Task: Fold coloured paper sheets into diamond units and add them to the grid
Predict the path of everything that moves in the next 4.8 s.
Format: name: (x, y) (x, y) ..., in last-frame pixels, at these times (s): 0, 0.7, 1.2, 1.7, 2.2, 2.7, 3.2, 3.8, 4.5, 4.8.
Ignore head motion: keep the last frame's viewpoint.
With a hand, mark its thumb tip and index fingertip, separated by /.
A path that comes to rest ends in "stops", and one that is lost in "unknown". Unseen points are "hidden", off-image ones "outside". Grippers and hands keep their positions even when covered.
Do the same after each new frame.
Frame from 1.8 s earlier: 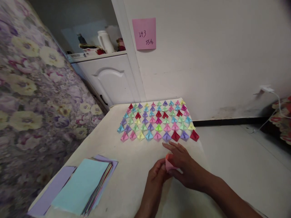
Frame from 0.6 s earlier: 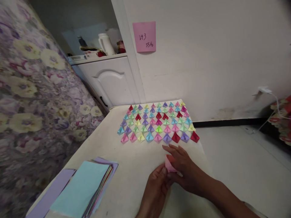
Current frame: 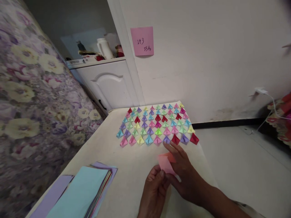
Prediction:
left hand: (164, 171)/(165, 165) (168, 171)/(166, 169) (170, 170)/(171, 167) (170, 170)/(172, 165) (172, 173)/(174, 172) (172, 173)/(173, 177) (165, 168)/(168, 166) (164, 169)/(167, 165) (169, 171)/(170, 166) (167, 170)/(169, 166)
right hand: (172, 173)/(163, 162) (173, 163)/(173, 165) (173, 161)/(172, 160) (173, 161)/(171, 149) (172, 163)/(170, 151) (172, 166)/(168, 152) (170, 167)/(167, 154) (169, 169)/(167, 158) (173, 164)/(171, 160) (173, 165)/(172, 160)

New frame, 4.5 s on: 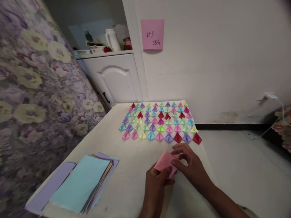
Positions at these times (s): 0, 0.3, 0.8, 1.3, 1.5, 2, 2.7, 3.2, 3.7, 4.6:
left hand: (171, 167)/(172, 162) (169, 166)/(170, 162) (170, 165)/(171, 162) (170, 166)/(173, 170) (169, 166)/(173, 173) (166, 166)/(169, 176) (156, 159)/(170, 163) (164, 162)/(169, 170) (168, 165)/(171, 165) (165, 164)/(167, 162)
right hand: (175, 160)/(174, 156) (176, 161)/(174, 156) (174, 162)/(173, 160) (174, 164)/(171, 165) (173, 164)/(170, 164) (175, 167)/(167, 166) (178, 169)/(167, 168) (176, 163)/(170, 156) (170, 165)/(169, 150) (173, 162)/(170, 156)

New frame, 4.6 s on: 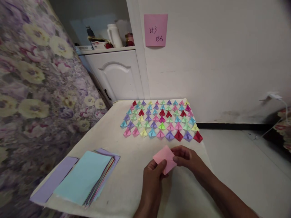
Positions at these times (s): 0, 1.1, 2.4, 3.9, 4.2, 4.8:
pink folded paper: (165, 159) (175, 157) (174, 163) (170, 167) (169, 164) (166, 164)
left hand: (166, 161)/(168, 159) (178, 170)/(175, 163) (174, 166)/(176, 161) (170, 164)/(167, 164) (167, 163)/(166, 164) (165, 161)/(165, 164)
right hand: (174, 159)/(171, 153) (177, 157)/(176, 152) (174, 158)/(175, 156) (172, 157)/(168, 158) (175, 153)/(175, 144) (168, 163)/(166, 164)

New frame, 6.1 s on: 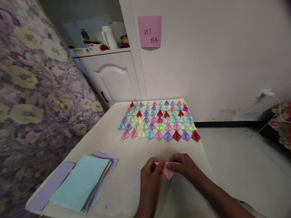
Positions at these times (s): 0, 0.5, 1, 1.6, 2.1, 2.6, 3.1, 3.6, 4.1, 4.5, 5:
pink folded paper: (168, 169) (167, 165) (166, 163) (164, 162) (165, 162) (166, 161) (168, 161) (169, 162) (167, 161) (168, 162) (169, 161)
left hand: (164, 162)/(165, 165) (171, 169)/(172, 171) (170, 165)/(170, 168) (169, 163)/(169, 165) (168, 164)/(169, 164) (169, 164)/(170, 162) (172, 167)/(174, 163) (165, 161)/(172, 160) (164, 161)/(171, 160) stops
right hand: (168, 166)/(171, 169) (170, 163)/(173, 166) (171, 161)/(170, 157) (174, 160)/(167, 159) (172, 162)/(169, 162) (169, 164)/(167, 163) (170, 165)/(166, 163) (172, 166)/(166, 166) (171, 168)/(164, 165) (171, 167)/(166, 166) (170, 165)/(166, 163)

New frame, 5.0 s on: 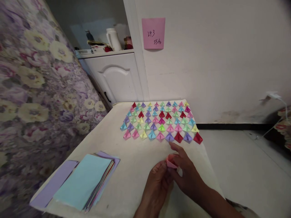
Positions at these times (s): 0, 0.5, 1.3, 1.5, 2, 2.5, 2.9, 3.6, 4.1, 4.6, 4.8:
left hand: (167, 162)/(172, 161) (166, 163)/(169, 164) (172, 166)/(171, 168) (174, 165)/(174, 165) (171, 162)/(176, 169) (177, 169)/(178, 173) (177, 168)/(180, 171) (178, 168)/(179, 168) (176, 167)/(177, 174) stops
right hand: (172, 167)/(168, 164) (172, 169)/(166, 160) (173, 161)/(172, 156) (174, 161)/(172, 154) (174, 159)/(173, 152) (174, 159)/(173, 152) (174, 162)/(172, 153) (174, 161)/(172, 152) (174, 161)/(172, 151) (172, 164)/(172, 161) (172, 163)/(173, 163)

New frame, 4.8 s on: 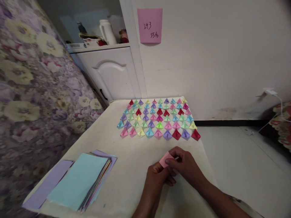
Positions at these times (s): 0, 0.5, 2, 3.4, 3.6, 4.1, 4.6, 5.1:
left hand: (174, 165)/(174, 171) (170, 163)/(173, 169) (171, 164)/(172, 165) (163, 159)/(165, 164) (164, 160)/(166, 164) (166, 161)/(168, 163) (164, 160)/(166, 163) (169, 162)/(170, 167)
right hand: (169, 161)/(170, 160) (169, 160)/(169, 161) (169, 159)/(169, 145) (167, 161)/(169, 160) stops

